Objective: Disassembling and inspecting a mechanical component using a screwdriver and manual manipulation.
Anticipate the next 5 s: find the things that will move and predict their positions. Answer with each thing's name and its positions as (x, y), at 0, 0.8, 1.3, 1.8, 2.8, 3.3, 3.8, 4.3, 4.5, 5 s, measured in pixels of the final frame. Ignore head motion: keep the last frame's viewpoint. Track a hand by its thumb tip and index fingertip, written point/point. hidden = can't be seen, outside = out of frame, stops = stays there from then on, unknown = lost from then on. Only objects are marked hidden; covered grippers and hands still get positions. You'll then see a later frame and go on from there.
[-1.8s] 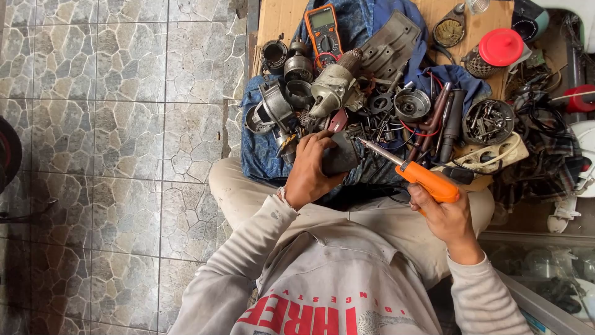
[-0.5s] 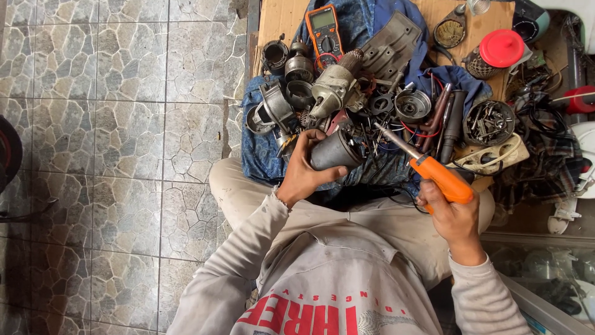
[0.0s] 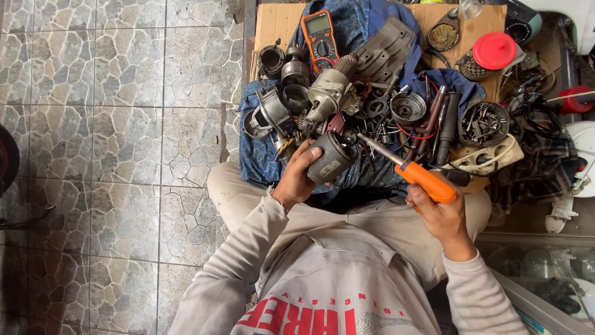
orange soldering iron: (419, 177) (412, 178) (418, 173) (418, 181) (429, 168) (423, 181) (416, 179) (413, 180) (421, 173) (413, 173)
left hand: (317, 149)/(324, 145) (313, 146)/(320, 143) (314, 144)/(320, 144) (322, 164)/(318, 138) (322, 164)/(323, 145) (345, 173)/(319, 143) (345, 174)/(324, 148) (343, 169)/(325, 149) (339, 168)/(319, 150) (344, 175)/(314, 152)
right hand: (412, 184)/(413, 191) (405, 188)/(405, 191) (407, 182)/(409, 181) (409, 190)/(409, 189) (419, 176)/(418, 181) (413, 193)/(414, 195) (408, 189)/(408, 190) (401, 192)/(406, 186) (409, 181)/(416, 178) (402, 181)/(406, 181)

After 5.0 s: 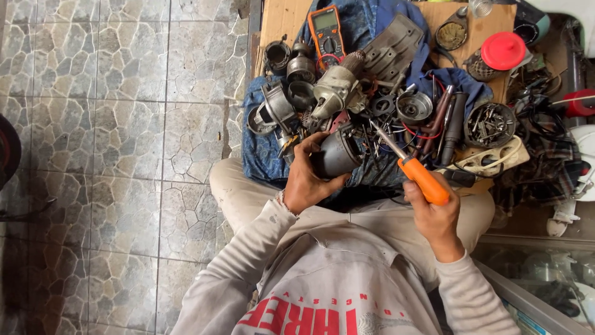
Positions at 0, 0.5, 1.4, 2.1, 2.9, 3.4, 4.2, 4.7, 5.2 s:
orange soldering iron: (417, 173) (416, 184) (415, 183) (420, 181) (415, 184) (409, 187) (410, 187) (417, 180) (432, 173)
left hand: (347, 175)/(318, 151) (345, 171)/(319, 151) (344, 169)/(324, 154) (329, 160)/(325, 143) (313, 148)/(324, 141) (313, 143)/(324, 140) (311, 142)/(321, 141) (309, 140)/(326, 145) (304, 147)/(329, 149)
right hand: (406, 182)/(410, 181) (409, 194)/(409, 192) (402, 192)/(405, 190) (411, 191)/(411, 191) (405, 193)/(406, 192) (395, 197)/(403, 190) (395, 197)/(403, 191) (402, 187)/(413, 181) (417, 180)/(427, 175)

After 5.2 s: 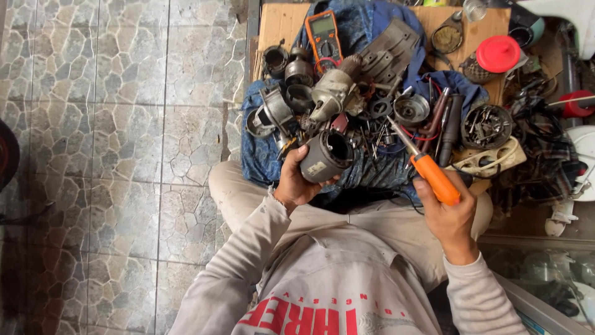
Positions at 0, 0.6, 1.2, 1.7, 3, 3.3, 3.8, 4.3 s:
orange soldering iron: (430, 171) (417, 187) (423, 179) (430, 177) (426, 170) (443, 144) (501, 45) (484, 29)
dark cylindrical motor housing: (326, 156) (330, 158) (335, 159) (338, 157) (322, 154) (320, 160) (321, 174) (321, 173)
left hand: (302, 147)/(327, 149) (309, 154)/(326, 139) (322, 167)/(323, 144) (346, 182)/(317, 150) (335, 172)/(298, 147) (330, 177)/(297, 153) (324, 192)/(298, 168) (324, 193)/(298, 165)
right hand: (415, 178)/(424, 174) (402, 195)/(407, 189) (408, 187)/(413, 185) (420, 185)/(421, 186) (412, 182)/(425, 174) (427, 159)/(444, 152) (490, 47)/(496, 45) (470, 32)/(485, 30)

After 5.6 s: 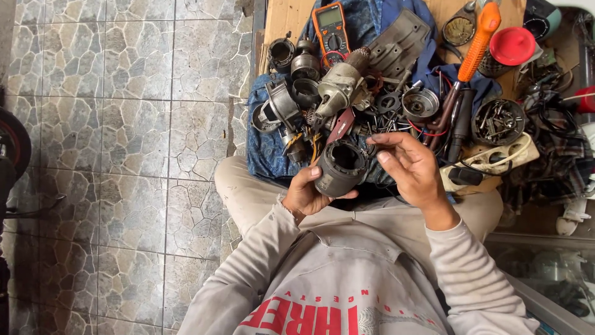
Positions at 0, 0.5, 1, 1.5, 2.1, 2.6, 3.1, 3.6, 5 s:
left hand: (318, 172)/(338, 149) (310, 163)/(339, 153) (312, 161)/(330, 146) (309, 156)/(332, 149) (308, 150)/(345, 155) (305, 151)/(342, 156) (306, 152)/(345, 159) (311, 153)/(348, 159) (318, 144)/(353, 156)
right hand: (379, 154)/(374, 138) (376, 170)/(376, 154) (376, 168)/(375, 154) (371, 172)/(372, 159) (364, 176)/(376, 157) (356, 179)/(376, 163) (366, 176)/(371, 173) (372, 183)/(378, 164) (368, 179)/(374, 148)

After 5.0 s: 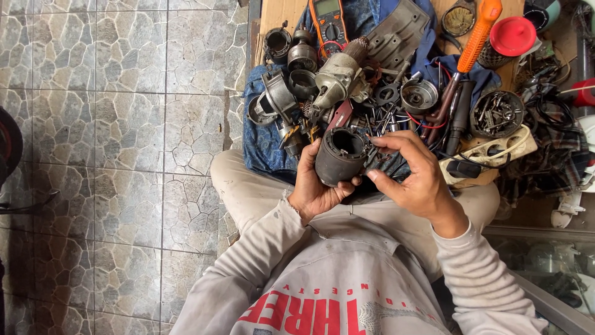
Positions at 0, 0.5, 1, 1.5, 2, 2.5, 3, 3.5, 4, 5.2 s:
dark cylindrical motor housing: (340, 156) (342, 157) (346, 157) (348, 158) (353, 155) (349, 159) (337, 161) (360, 180) (371, 168) (367, 152)
left hand: (317, 138)/(353, 149) (317, 139)/(350, 151) (322, 144)/(345, 149) (320, 148)/(340, 150) (324, 149)/(337, 141) (319, 152)/(333, 137) (299, 144)/(336, 146) (343, 142)/(373, 158) (354, 146)/(344, 140) unknown
right hand: (368, 173)/(375, 141) (381, 168)/(380, 153) (379, 173)/(379, 156) (374, 169)/(374, 158) (378, 168)/(379, 154) (368, 167)/(372, 156) (390, 163)/(424, 136) (345, 198)/(374, 158) (347, 175)/(372, 140) (344, 170)/(364, 136)

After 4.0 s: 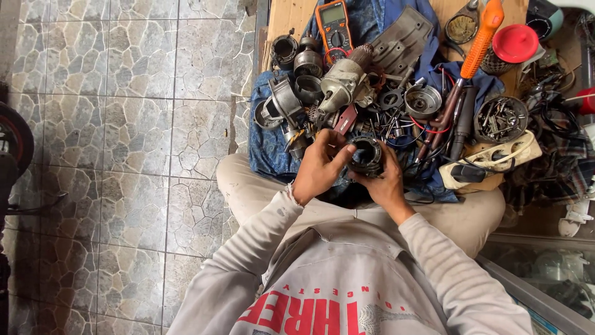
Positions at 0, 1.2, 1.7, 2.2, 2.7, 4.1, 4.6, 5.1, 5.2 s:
dark cylindrical motor housing: (364, 156) (362, 144) (351, 139) (338, 122) stops
silver starter housing with armature: (345, 82) (345, 82) (345, 82) (343, 65) (319, 121) (291, 107) (305, 142) (301, 139) (297, 139)
flat reddish blade tool: (346, 121) (346, 121) (346, 121) (346, 121) (346, 121) (336, 117) (367, 86) (386, 49) (386, 49)
left hand: (353, 146)/(344, 141) (271, 271)/(298, 306) (274, 148)/(280, 154) (369, 92)/(329, 55) (341, 99)/(314, 108) (308, 138)/(278, 89) (322, 162)/(286, 122) (319, 158)/(282, 124) (319, 160)/(281, 125)
right hand: (347, 176)/(372, 142) (344, 172)/(364, 138) (336, 166)/(365, 132) (355, 169)/(381, 140) (371, 202)/(378, 170) (347, 111)/(350, 103) (384, 64)/(394, 59) (350, 162)/(364, 111) (352, 182)/(368, 124)

